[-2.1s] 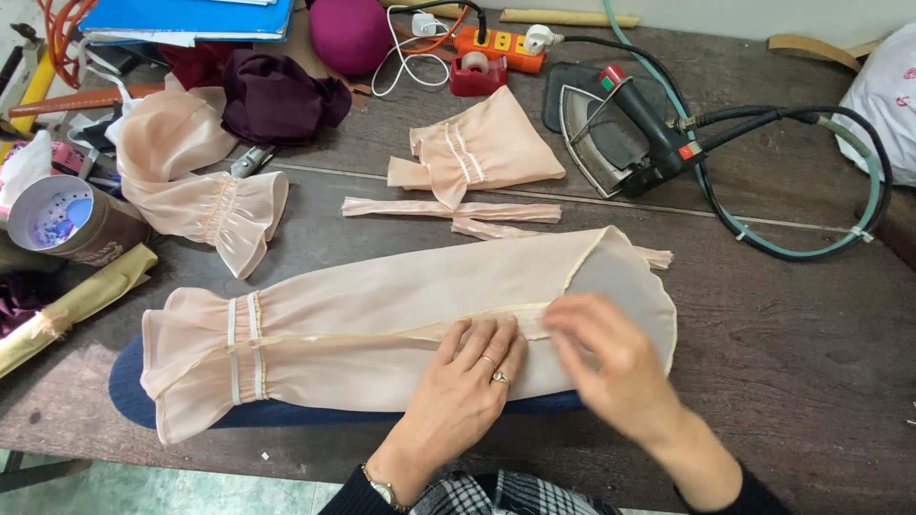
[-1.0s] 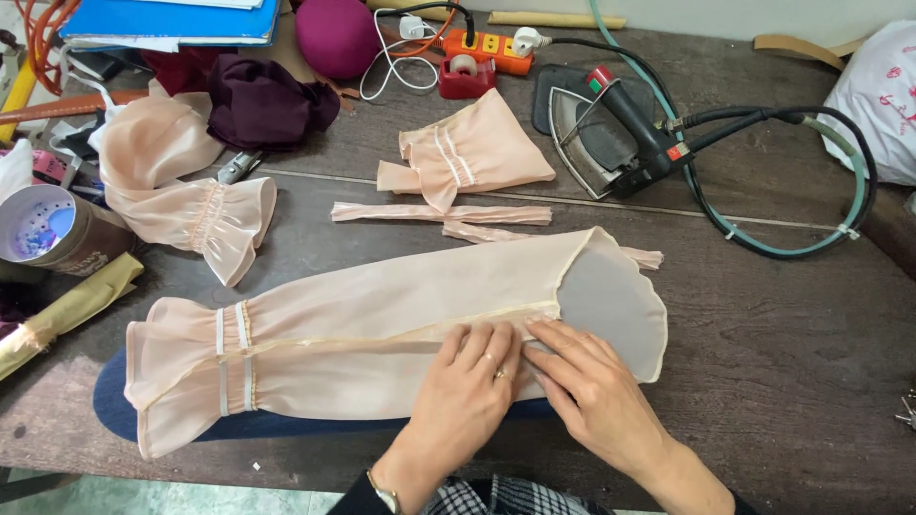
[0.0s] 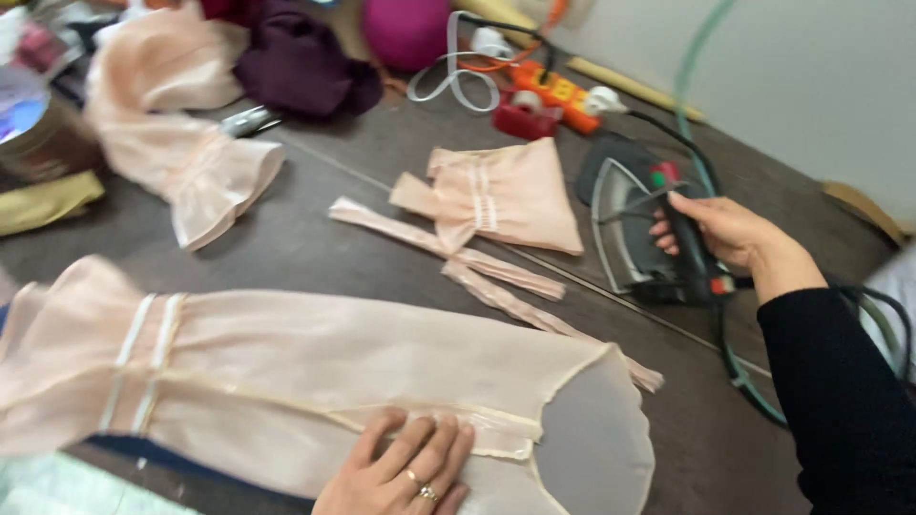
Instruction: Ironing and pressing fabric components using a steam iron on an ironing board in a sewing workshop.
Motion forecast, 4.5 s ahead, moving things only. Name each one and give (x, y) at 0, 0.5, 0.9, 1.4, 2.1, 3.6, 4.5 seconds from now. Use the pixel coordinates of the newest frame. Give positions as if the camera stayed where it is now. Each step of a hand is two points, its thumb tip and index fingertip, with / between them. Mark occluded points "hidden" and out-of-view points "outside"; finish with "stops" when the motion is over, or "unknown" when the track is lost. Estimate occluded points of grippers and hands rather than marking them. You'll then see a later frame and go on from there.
long sheer peach sleeve with ruffled cuff: (322, 393) (322, 393) (322, 393) (322, 393) (322, 393) (295, 416) (342, 394)
steam iron with black handle: (658, 229) (732, 288) (694, 481) (598, 486) (526, 463) (304, 417) (564, 474)
left hand: (472, 482)/(471, 430) (457, 489)/(458, 433) (457, 481)/(453, 430) (421, 484)/(439, 431) (289, 453)/(284, 410) (137, 417)/(121, 378) (150, 385)/(112, 376)
right hand: (670, 199)/(662, 218) (754, 221)/(750, 265) (762, 448)/(778, 463) (617, 500)/(643, 481) (533, 478)/(562, 446) (259, 440)/(357, 406) (570, 489)/(619, 461)

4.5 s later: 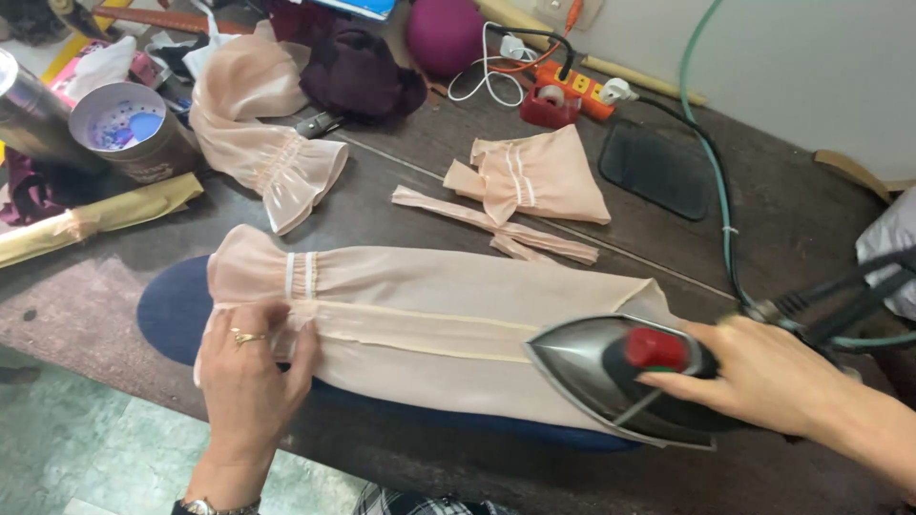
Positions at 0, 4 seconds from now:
long sheer peach sleeve with ruffled cuff: (444, 332) (471, 336)
steam iron with black handle: (637, 375) (662, 179)
left hand: (306, 322)/(281, 314) (286, 321)/(289, 306)
right hand: (646, 381)/(680, 361) (727, 378)/(756, 314)

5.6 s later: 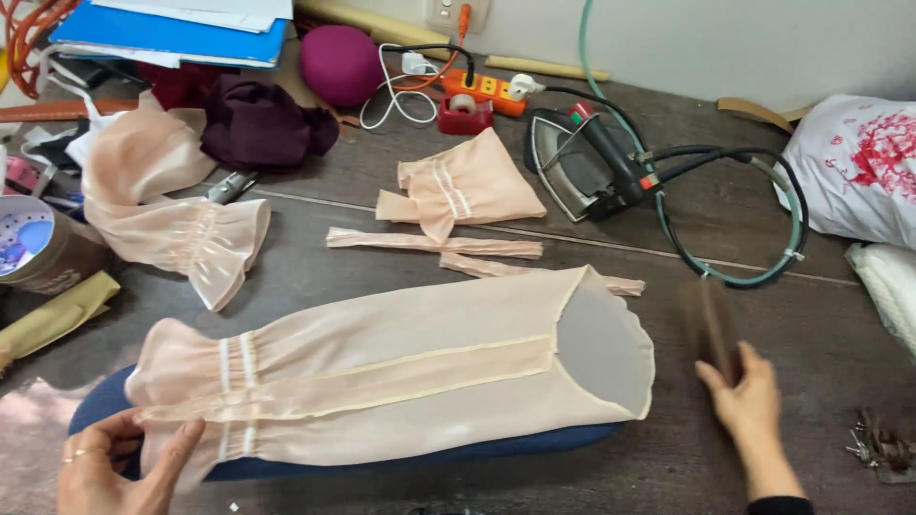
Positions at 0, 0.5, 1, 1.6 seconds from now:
long sheer peach sleeve with ruffled cuff: (401, 379) (211, 401) outside outside
dark wooden clapper block: (713, 332) (674, 334) (688, 380) (688, 380)
blue padded sleeve ironing board: (365, 408) (365, 408) (365, 408) (397, 400)
right hand: (702, 366)/(742, 346) (671, 360)/(697, 337) (668, 375)/(627, 374) (509, 415)/(470, 429)

